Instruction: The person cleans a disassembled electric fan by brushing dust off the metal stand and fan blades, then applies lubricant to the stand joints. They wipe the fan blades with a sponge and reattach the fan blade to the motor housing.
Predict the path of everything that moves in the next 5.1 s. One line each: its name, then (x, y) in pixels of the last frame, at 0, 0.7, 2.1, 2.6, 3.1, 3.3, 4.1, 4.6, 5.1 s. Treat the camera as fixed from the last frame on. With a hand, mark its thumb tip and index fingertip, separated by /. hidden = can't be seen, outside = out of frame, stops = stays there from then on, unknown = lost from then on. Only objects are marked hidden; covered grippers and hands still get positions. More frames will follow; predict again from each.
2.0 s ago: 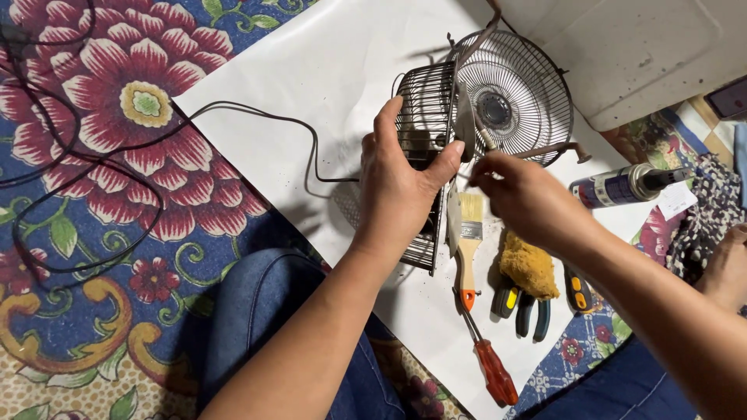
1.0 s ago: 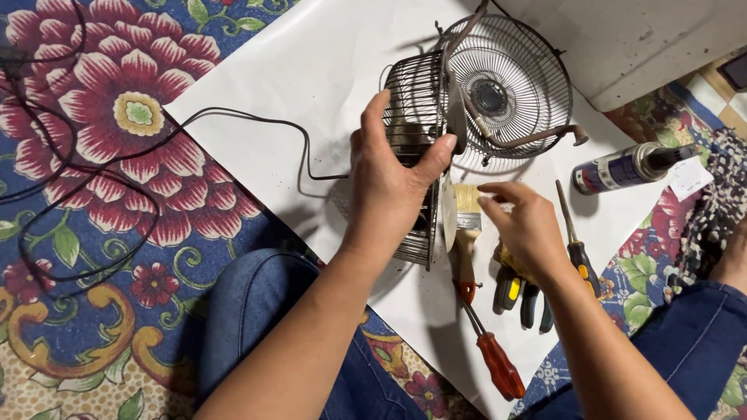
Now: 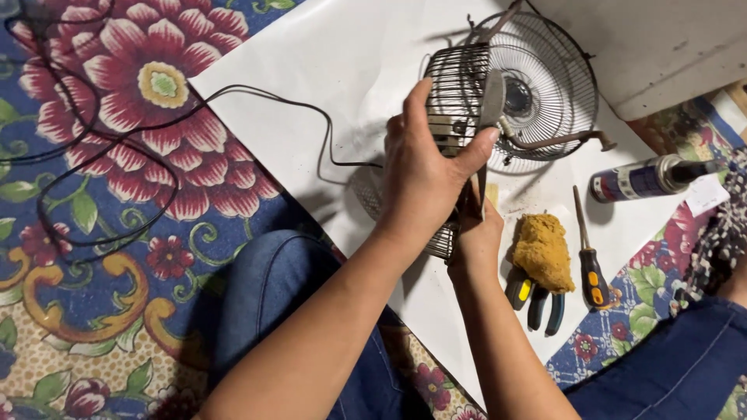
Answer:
fan motor housing with black wire cage: (453, 146) (452, 143) (450, 149) (450, 150) (455, 150) (452, 150) (443, 150) (445, 156) (445, 210)
three-blade metal fan propeller: (488, 146) (484, 146) (487, 125) (489, 124) (492, 124) (490, 122) (479, 147) (497, 160) (496, 188)
left hand: (500, 137)/(424, 81) (493, 134)/(416, 84) (491, 133)/(418, 83) (492, 135)/(418, 86) (495, 137)/(422, 85) (495, 134)/(423, 84) (487, 129)/(417, 83) (499, 137)/(486, 63) (500, 169)/(516, 129)
right hand: (466, 184)/(453, 182) (470, 179)/(459, 188) (478, 166)/(488, 173) (481, 168)/(487, 181) (481, 167)/(489, 175) (479, 164)/(487, 176) (519, 196)/(514, 197) (482, 193)/(506, 167) (481, 213)/(496, 163)

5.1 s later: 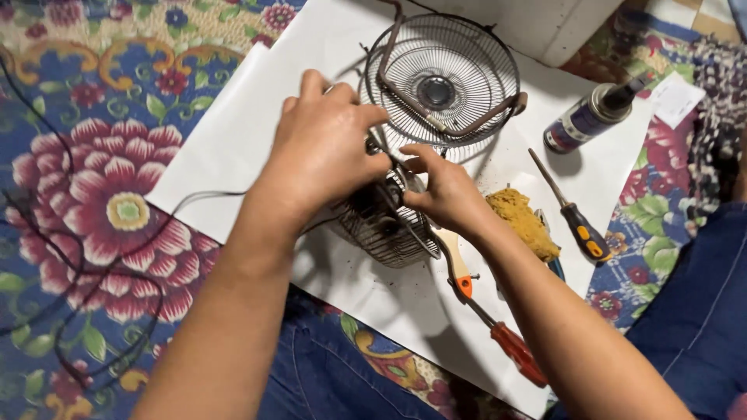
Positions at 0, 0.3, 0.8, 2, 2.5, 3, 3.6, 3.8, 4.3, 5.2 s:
fan motor housing with black wire cage: (383, 204) (373, 214) (350, 225) (368, 224) (375, 227) stops
three-blade metal fan propeller: (399, 173) (396, 175) (380, 184) (367, 208) (370, 214) stops
left hand: (377, 159)/(379, 118) (364, 176)/(354, 157) (340, 221)/(336, 199) (366, 300)/(366, 265) (349, 204)/(357, 187) (350, 212)/(363, 201) (352, 214)/(369, 206) (351, 213)/(369, 206) (350, 213)/(371, 208) (357, 213)/(371, 199)
right hand: (406, 197)/(402, 147) (413, 198)/(419, 169) (438, 231)/(449, 219) (406, 233)/(399, 230) (388, 237)/(385, 223) (388, 241)/(385, 222) (381, 235)/(384, 228) stops

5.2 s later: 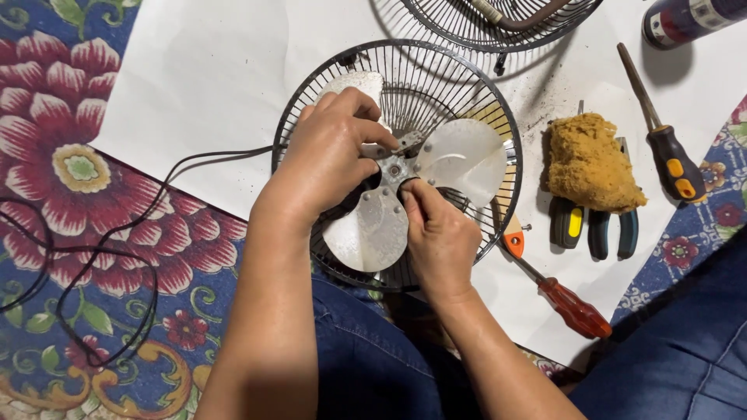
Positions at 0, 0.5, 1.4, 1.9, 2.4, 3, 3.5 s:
fan motor housing with black wire cage: (397, 166) (385, 170) (395, 168) (403, 170) (400, 166) (403, 166) (408, 151)
three-blade metal fan propeller: (394, 169) (381, 170) (388, 168) (396, 172) (394, 167) (399, 163) (403, 147)
left hand: (374, 167)/(391, 147) (341, 178)/(336, 170) (369, 173)/(374, 171) (365, 181)/(366, 174) (379, 174)/(379, 170) (353, 156)/(359, 161) (383, 150)/(383, 143)
right hand: (405, 193)/(408, 187) (472, 219)/(470, 211) (433, 212)/(433, 207) (435, 197)/(433, 200) (420, 229)/(429, 206) (514, 80)/(505, 94) (429, 107)/(434, 82)

